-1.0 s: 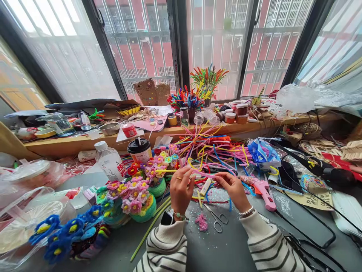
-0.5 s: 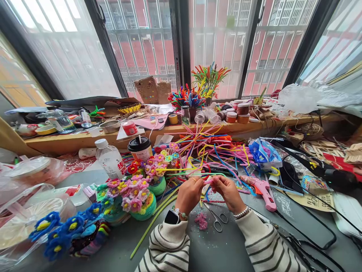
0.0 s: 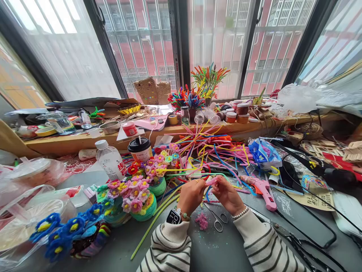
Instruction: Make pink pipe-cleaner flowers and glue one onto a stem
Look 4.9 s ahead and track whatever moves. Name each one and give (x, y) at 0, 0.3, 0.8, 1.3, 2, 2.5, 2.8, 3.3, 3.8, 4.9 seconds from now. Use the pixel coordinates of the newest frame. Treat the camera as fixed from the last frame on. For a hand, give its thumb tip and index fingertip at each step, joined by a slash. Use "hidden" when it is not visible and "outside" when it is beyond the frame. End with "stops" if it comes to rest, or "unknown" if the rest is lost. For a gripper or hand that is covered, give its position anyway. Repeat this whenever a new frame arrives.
pink pipe cleaners: (210, 181) (212, 179) (213, 182) (213, 180) (208, 177) (196, 165) (191, 162) (189, 159) (190, 158) (195, 161)
small silver scissors: (217, 218) (217, 218) (217, 218) (217, 218) (217, 218) (217, 218) (217, 218) (219, 221) (222, 201) (210, 177)
left hand: (206, 185)/(203, 189) (204, 184)/(202, 187) (200, 185)/(203, 191) (198, 187)/(202, 188) (193, 184)/(197, 183) (186, 178)/(189, 176) (184, 176)/(187, 173) (184, 175)/(186, 175) (184, 175)/(187, 175) (186, 175)/(189, 178)
right hand: (218, 178)/(218, 182) (222, 175)/(223, 179) (228, 173)/(230, 178) (228, 172)/(229, 177) (228, 173)/(225, 172) (249, 183)/(244, 178) (239, 203)/(236, 202) (229, 224)/(226, 219) (225, 208)/(224, 208) (218, 172)/(204, 189)

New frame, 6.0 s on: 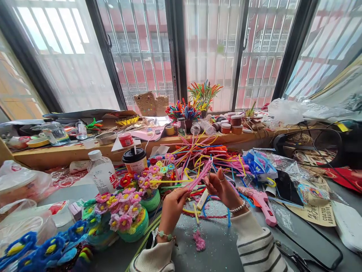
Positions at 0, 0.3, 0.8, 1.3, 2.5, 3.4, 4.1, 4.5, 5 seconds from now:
pink pipe cleaners: (199, 178) (200, 177) (198, 177) (202, 184) (195, 180) (189, 181) (181, 174) (180, 173) (192, 183)
small silver scissors: (214, 170) (211, 172) (209, 173) (212, 176) (216, 196) (224, 195) hidden hidden hidden
left hand: (189, 193)/(192, 192) (189, 195)/(193, 194) (188, 194)/(192, 195) (193, 202)/(197, 208) (184, 192)/(187, 191) (185, 191)/(187, 196) (180, 188)/(181, 194) (180, 188)/(181, 193) (187, 191)/(188, 198)
right hand: (220, 169)/(209, 186) (217, 173)/(211, 189) (211, 178)/(213, 193) (224, 181)/(217, 196) (212, 201)/(220, 209) (222, 204)/(223, 206) (200, 206)/(204, 211) (206, 188)/(204, 181) (197, 183)/(196, 175)

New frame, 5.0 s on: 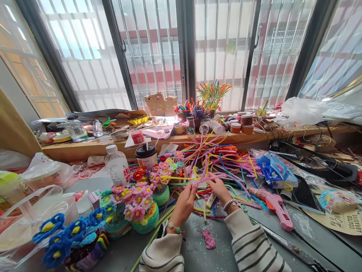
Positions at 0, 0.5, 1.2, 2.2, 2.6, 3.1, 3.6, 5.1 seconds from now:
pink pipe cleaners: (201, 180) (197, 190) (197, 191) (211, 183) (193, 188) (189, 183) (189, 183) (183, 186)
left hand: (197, 187)/(197, 194) (199, 192)/(194, 185) (202, 190)/(200, 190) (197, 187)/(194, 188) (194, 184)/(190, 184) (193, 184)/(186, 189) (191, 184)/(182, 190) (186, 183)/(181, 188)
right hand: (206, 181)/(205, 173) (215, 179)/(212, 170) (218, 183)/(213, 174) (238, 173)/(237, 171) (234, 176)/(232, 172) (222, 186)/(217, 184) (223, 188)/(218, 186) (210, 200)/(209, 187)

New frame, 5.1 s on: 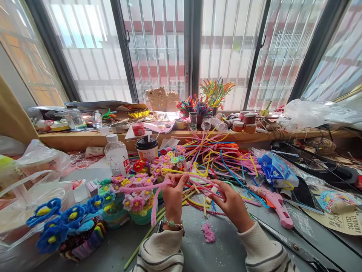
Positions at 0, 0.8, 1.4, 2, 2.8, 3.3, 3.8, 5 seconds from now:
pink pipe cleaners: (184, 178) (186, 179) (186, 179) (195, 183) (197, 178) (195, 178) (194, 179) (205, 190)
small silver scissors: hidden hidden hidden hidden hidden (236, 192) (231, 185) (247, 179)
left hand: (187, 175)/(182, 181) (189, 175)/(178, 184) (192, 177)/(183, 185) (197, 181)/(184, 188) (198, 184)/(186, 189) (195, 181)/(186, 188) (195, 181)/(184, 188) (205, 192)/(194, 197)
right hand: (210, 194)/(210, 181) (217, 187)/(213, 190) (220, 187)/(213, 178) (235, 177)/(233, 174) (243, 203)/(242, 206) (240, 196)/(241, 203) (227, 185)/(229, 191) (270, 187)/(237, 194)

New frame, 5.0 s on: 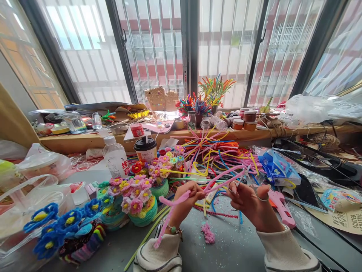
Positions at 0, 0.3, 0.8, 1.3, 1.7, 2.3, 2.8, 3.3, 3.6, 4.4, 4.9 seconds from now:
pink pipe cleaners: (204, 191) (204, 191) (205, 192) (203, 191) (206, 196) (203, 194) (204, 197) (202, 197) (199, 197) (195, 189) (192, 184)
small silver scissors: (247, 180) (244, 178) (243, 176) (240, 177) (246, 179) (239, 181) (245, 181) (237, 180) (239, 179) (248, 179) (249, 179)
left hand: (205, 193)/(193, 199) (204, 193)/(191, 199) (204, 193)/(193, 201) (202, 192)/(192, 200) (206, 199)/(195, 205) (201, 194)/(194, 202) (204, 199)/(193, 205) (202, 199)/(192, 203) (200, 198)/(192, 204) (195, 191)/(187, 199) (193, 186)/(187, 195)
right hand: (270, 188)/(237, 196) (260, 185)/(235, 195) (254, 182)/(241, 195) (247, 183)/(240, 196) (267, 180)/(247, 197) (249, 181)/(243, 199) (261, 180)/(249, 202) (246, 182)/(240, 199) (246, 181)/(243, 198) (272, 184)/(225, 174) (256, 183)/(224, 177)

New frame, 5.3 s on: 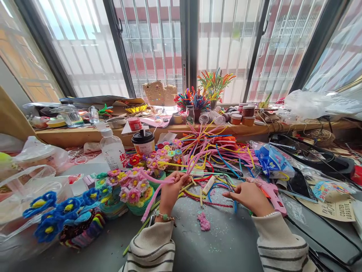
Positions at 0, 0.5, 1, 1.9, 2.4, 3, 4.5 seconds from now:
pink pipe cleaners: (187, 172) (185, 172) (201, 182) (200, 175) (202, 182) (195, 186) (192, 185)
left hand: (189, 175)/(178, 183) (186, 174)/(180, 183) (202, 185)/(188, 189) (193, 177)/(180, 186) (203, 182)/(190, 187) (204, 183)/(193, 189) (197, 181)/(186, 187)
right hand: (225, 192)/(240, 200) (230, 194)/(236, 189) (220, 178)/(215, 179) (227, 174)/(222, 174) (216, 180)/(211, 180) (216, 180)/(210, 177) (205, 190)/(202, 190)

